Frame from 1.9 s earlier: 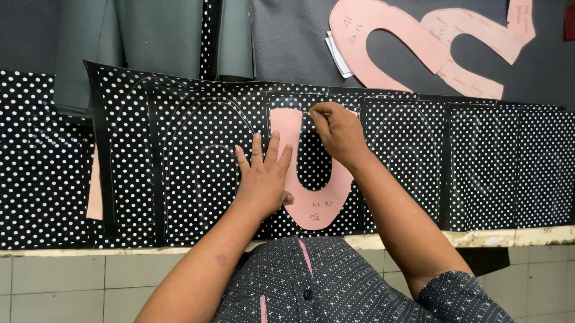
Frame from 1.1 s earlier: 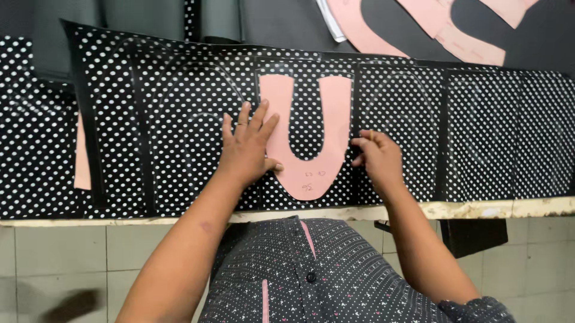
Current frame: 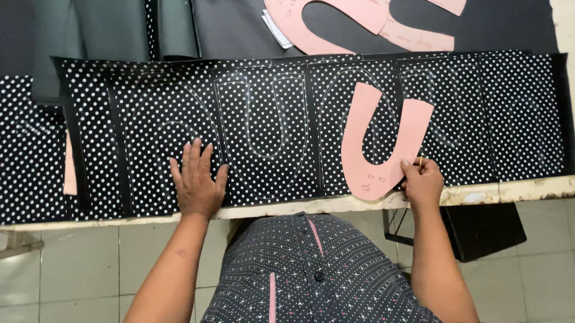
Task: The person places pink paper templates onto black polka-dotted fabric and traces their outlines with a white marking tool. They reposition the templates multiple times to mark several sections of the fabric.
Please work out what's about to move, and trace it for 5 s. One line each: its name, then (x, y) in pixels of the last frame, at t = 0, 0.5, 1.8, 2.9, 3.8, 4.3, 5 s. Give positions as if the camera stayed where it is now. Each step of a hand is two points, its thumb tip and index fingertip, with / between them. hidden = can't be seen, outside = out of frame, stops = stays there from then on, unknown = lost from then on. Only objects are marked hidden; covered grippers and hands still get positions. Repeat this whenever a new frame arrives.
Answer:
pink U-shaped paper template marked 36: (373, 176) (374, 174) (215, 106) (195, 110) stops
thin yellow marking pen: (420, 163) (419, 161) (269, 140) (245, 128) (250, 144) stops
left hand: (227, 164)/(209, 142) (225, 159)/(210, 137) (145, 181)/(154, 167) (163, 178)/(160, 155) (165, 182)/(161, 157) stops
right hand: (403, 158)/(408, 157) (403, 154)/(406, 155) (252, 140)/(263, 131) (231, 136)/(242, 129) (238, 169)/(246, 135) stops

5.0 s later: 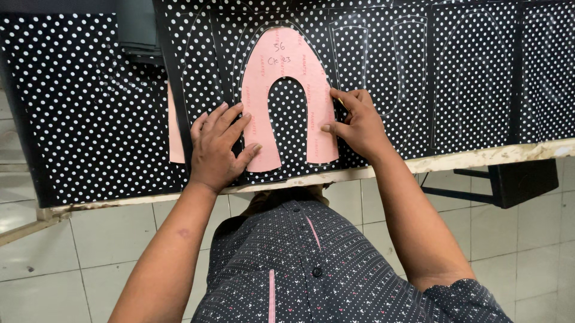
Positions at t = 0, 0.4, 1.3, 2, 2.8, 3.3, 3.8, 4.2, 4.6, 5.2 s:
thin yellow marking pen: (341, 102) (341, 103) hidden hidden hidden hidden hidden hidden hidden (348, 122)
left hand: (258, 147)/(247, 118) (259, 147)/(246, 118) (264, 132)/(260, 96) (266, 121)/(260, 85) (265, 111)/(261, 80) (263, 110)/(258, 78) (264, 114)/(259, 82) (264, 112)/(258, 80) (264, 139)/(260, 86) (267, 148)/(262, 82)
right hand: (324, 129)/(332, 90) (324, 129)/(332, 90) (324, 130)/(329, 89) (323, 130)/(330, 86) (326, 160)/(337, 110) (323, 170)/(336, 126) (324, 170)/(336, 127) (323, 169)/(336, 126) (323, 169)/(336, 125) (352, 115)/(344, 114)

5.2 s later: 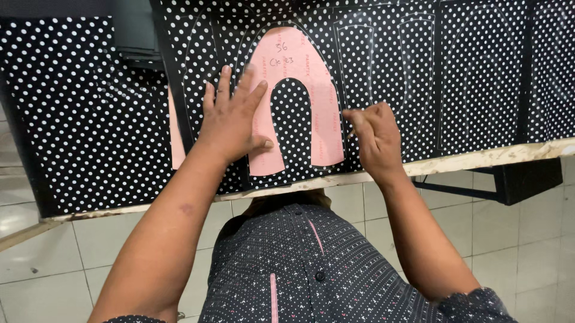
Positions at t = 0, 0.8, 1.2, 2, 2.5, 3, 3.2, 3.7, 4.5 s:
thin yellow marking pen: (352, 124) (327, 90) (327, 92) (310, 74) (289, 137) (298, 165) (299, 164) (330, 153) (344, 134)
left hand: (270, 150)/(264, 83) (270, 148)/(276, 80) (270, 149)/(275, 82) (273, 148)/(264, 81) (275, 155)/(267, 81) (276, 158)/(267, 80) (275, 157)/(267, 80) (274, 158)/(265, 78) (275, 154)/(258, 106)
right hand: (357, 116)/(348, 115) (329, 93)/(326, 89) (326, 96)/(325, 91) (306, 74)/(310, 71) (288, 142)/(288, 136) (301, 171)/(299, 166) (300, 173)/(299, 167) (332, 153)/(332, 150) (331, 161)/(346, 125)

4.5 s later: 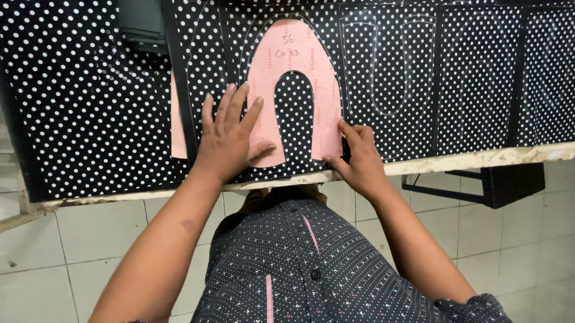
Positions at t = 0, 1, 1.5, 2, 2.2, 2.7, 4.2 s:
thin yellow marking pen: (343, 131) (325, 148) (347, 139) (366, 123) (353, 134) (349, 131) (327, 163)
left hand: (274, 148)/(258, 99) (278, 158)/(257, 99) (279, 157)/(257, 100) (279, 158)/(257, 100) (280, 158)/(258, 101) (278, 154)/(272, 110) (311, 153)/(310, 126)
right hand: (329, 158)/(345, 122) (323, 148)/(323, 146) (335, 148)/(351, 135) (349, 138)/(356, 143) (339, 143)/(347, 145) (335, 142)/(343, 139) (329, 166)/(324, 162)

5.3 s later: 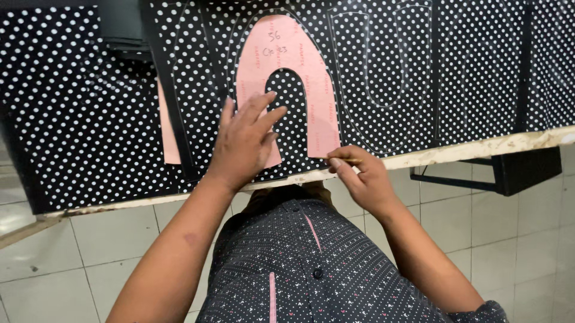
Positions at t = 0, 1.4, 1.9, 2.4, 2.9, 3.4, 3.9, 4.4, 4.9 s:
pink U-shaped paper template marked 36: (280, 53) (360, 24) (419, 50) (415, 50) (482, 83) (529, 105) (514, 52) (532, 56) (532, 56)
thin yellow marking pen: (336, 160) hidden (441, 128) (439, 127) (480, 160) (512, 177) (532, 123) (490, 46) (487, 22)
left hand: (274, 138)/(283, 111) (255, 139)/(236, 102) (263, 137)/(255, 125) outside (352, 146)/(334, 121) (357, 143)/(342, 114) (336, 112)/(317, 84) (315, 93)/(294, 63) (312, 101)/(292, 74)
right hand: (335, 161)/(330, 159) (385, 118)/(385, 117) (421, 122)/(425, 123) (420, 122)/(422, 129) (462, 152)/(461, 153) (503, 171)/(501, 167) (517, 117)/(515, 115) (484, 35)/(471, 36) (466, 11)/(469, 12)

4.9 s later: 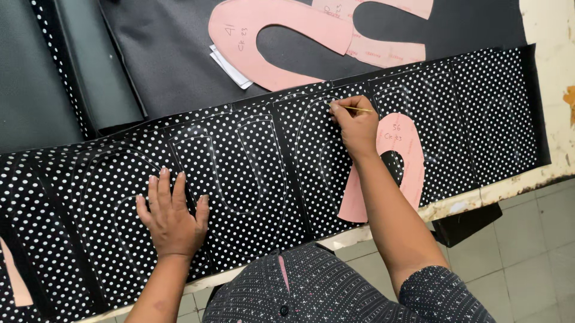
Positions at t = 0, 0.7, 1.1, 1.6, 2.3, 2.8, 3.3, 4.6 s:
thin yellow marking pen: (354, 109) (348, 108) (349, 111) (302, 131) (290, 185) (296, 235) (292, 237) (232, 184)
left hand: (203, 198)/(180, 175) (204, 198)/(181, 176) (204, 198)/(181, 176) (209, 197)/(185, 174) (212, 191)/(188, 168) (214, 184)/(189, 161) (215, 181)/(188, 158) (149, 189)/(125, 165)
right hand: (333, 102)/(337, 101) (330, 103)/(335, 104) (331, 105)/(335, 105) (287, 130)/(290, 126) (278, 191)/(280, 188) (283, 241)/(287, 239) (280, 240)/(283, 237) (216, 186)/(219, 185)

